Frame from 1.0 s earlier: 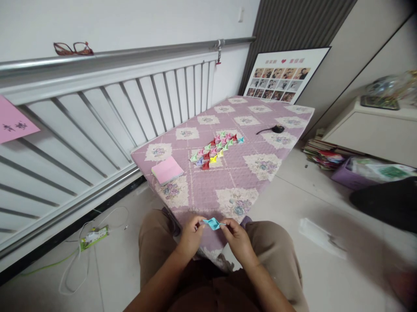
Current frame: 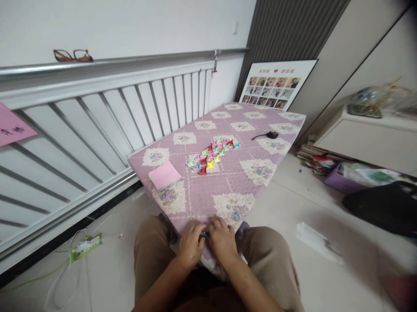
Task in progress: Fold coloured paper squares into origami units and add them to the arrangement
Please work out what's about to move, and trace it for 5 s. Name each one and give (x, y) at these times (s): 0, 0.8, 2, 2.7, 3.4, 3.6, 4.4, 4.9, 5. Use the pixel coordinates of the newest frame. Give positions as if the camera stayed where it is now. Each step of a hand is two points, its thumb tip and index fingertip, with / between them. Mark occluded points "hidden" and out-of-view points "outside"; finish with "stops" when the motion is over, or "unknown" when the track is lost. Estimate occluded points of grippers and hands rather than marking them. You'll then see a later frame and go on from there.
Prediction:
light blue origami unit: (207, 233) (214, 229) (224, 177) (227, 169) (227, 169) (227, 169) (225, 168) (213, 173) (213, 174)
left hand: (200, 237)/(206, 227) (204, 233)/(210, 233) (219, 182)/(221, 180) (222, 176)/(223, 170) (195, 201)/(195, 193) stops
right hand: (213, 232)/(207, 229) (232, 210)/(229, 208) (230, 195)/(228, 192) (231, 196)/(229, 193) (231, 195)/(229, 192) (232, 185)/(231, 183) (227, 173)/(225, 173) (216, 177)/(214, 178) (216, 177)/(214, 178)

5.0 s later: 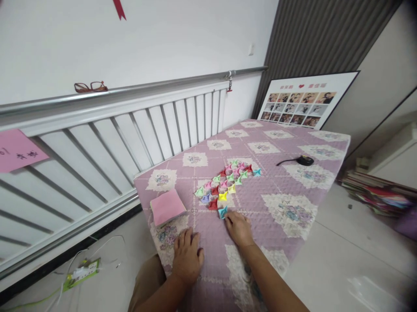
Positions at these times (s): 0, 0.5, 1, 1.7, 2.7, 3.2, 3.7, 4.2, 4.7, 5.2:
left hand: (198, 250)/(199, 234) (198, 250)/(199, 234) (199, 250)/(199, 234) (200, 249)/(199, 234) (201, 248)/(199, 234) (200, 251)/(198, 235) (183, 240)/(187, 232) (169, 218)/(168, 216) (164, 210)/(165, 213) (164, 211)/(164, 212)
right hand: (227, 218)/(224, 218) (226, 218)/(223, 218) (227, 217)/(226, 219) (224, 218)/(224, 220) (227, 215)/(226, 215) (225, 249)/(223, 239) (223, 258)/(221, 247) stops

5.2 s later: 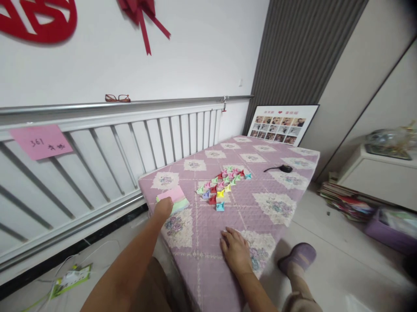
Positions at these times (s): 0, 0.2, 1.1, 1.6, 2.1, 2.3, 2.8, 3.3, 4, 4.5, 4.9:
pink paper square: (171, 195) (171, 195) (200, 224) (212, 257) (212, 260) (211, 257) (211, 257) (211, 257) (210, 258) (211, 258) (215, 256)
left hand: (172, 203)/(171, 205) (172, 204)/(170, 204) (192, 233)/(192, 235) (199, 275)/(204, 262) (195, 268)/(194, 248) (195, 265)/(188, 239) (212, 299)/(213, 264) (211, 304)/(212, 267) (213, 307)/(209, 260) (212, 307)/(210, 262) (208, 301)/(210, 261)
right hand: (225, 239)/(222, 233) (224, 238)/(222, 233) (223, 241)/(223, 228) (228, 273)/(222, 264) (226, 262)/(227, 256) (225, 259)/(228, 247) (225, 259)/(227, 247) (225, 260)/(227, 247) (225, 261)/(223, 252) (229, 258)/(229, 246) (194, 282)/(195, 252)

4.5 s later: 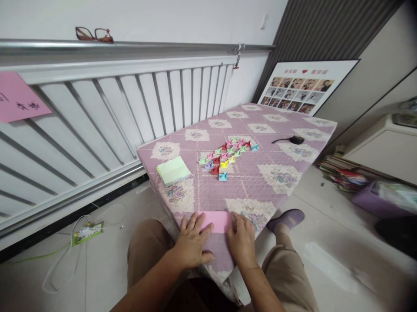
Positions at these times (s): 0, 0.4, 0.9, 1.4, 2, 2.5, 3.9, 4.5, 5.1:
left hand: (214, 260)/(213, 225) (210, 255)/(212, 225) (207, 250)/(204, 219) (203, 243)/(203, 218) (203, 232)/(206, 230) (201, 238)/(208, 233) (205, 227)/(208, 221) (204, 231)/(214, 222) (201, 232)/(207, 215)
right hand: (231, 223)/(232, 213) (197, 242)/(199, 218) (216, 237)/(220, 216) (215, 232)/(214, 223) (216, 233)/(213, 233) (225, 238)/(219, 235) (219, 224)/(224, 232) (219, 233)/(218, 226) (219, 227)/(221, 224)

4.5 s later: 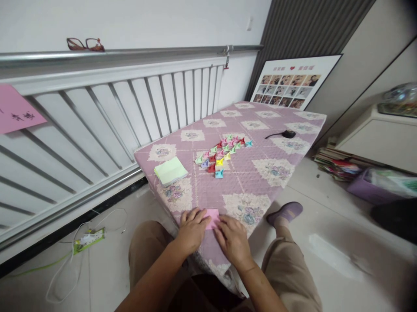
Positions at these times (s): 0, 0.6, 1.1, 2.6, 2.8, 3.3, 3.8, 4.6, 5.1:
left hand: (203, 227)/(212, 218) (200, 227)/(205, 211) (201, 224)/(203, 208) (197, 232)/(196, 236) (196, 230)/(193, 235) (196, 229)/(191, 235) (203, 233)/(207, 229) (195, 238)/(200, 230) (195, 234)/(199, 230)
right hand: (218, 227)/(216, 221) (217, 221)/(219, 219) (219, 223)/(219, 225) (212, 228)/(215, 233) (211, 227)/(217, 232) (211, 226)/(217, 232) (213, 225)/(215, 225) (211, 233)/(208, 228) (210, 234)/(210, 229)

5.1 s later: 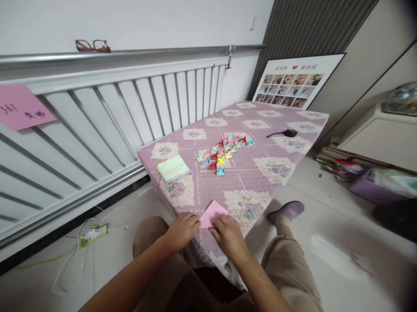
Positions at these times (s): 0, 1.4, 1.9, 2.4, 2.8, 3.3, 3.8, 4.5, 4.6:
left hand: (197, 228)/(201, 224) (211, 229)/(217, 227) (208, 221)/(208, 223) (208, 217)/(203, 219) (207, 217)/(205, 215) (207, 224)/(209, 218) (208, 220)/(209, 218) (206, 214)/(212, 214) (207, 214)/(213, 211)
right hand: (211, 228)/(211, 223) (226, 220)/(224, 223) (220, 222)/(222, 227) (220, 219)/(224, 225) (221, 219)/(223, 220) (223, 223)/(221, 222) (222, 225)/(221, 221) (224, 225)/(222, 224) (224, 224)/(223, 225)

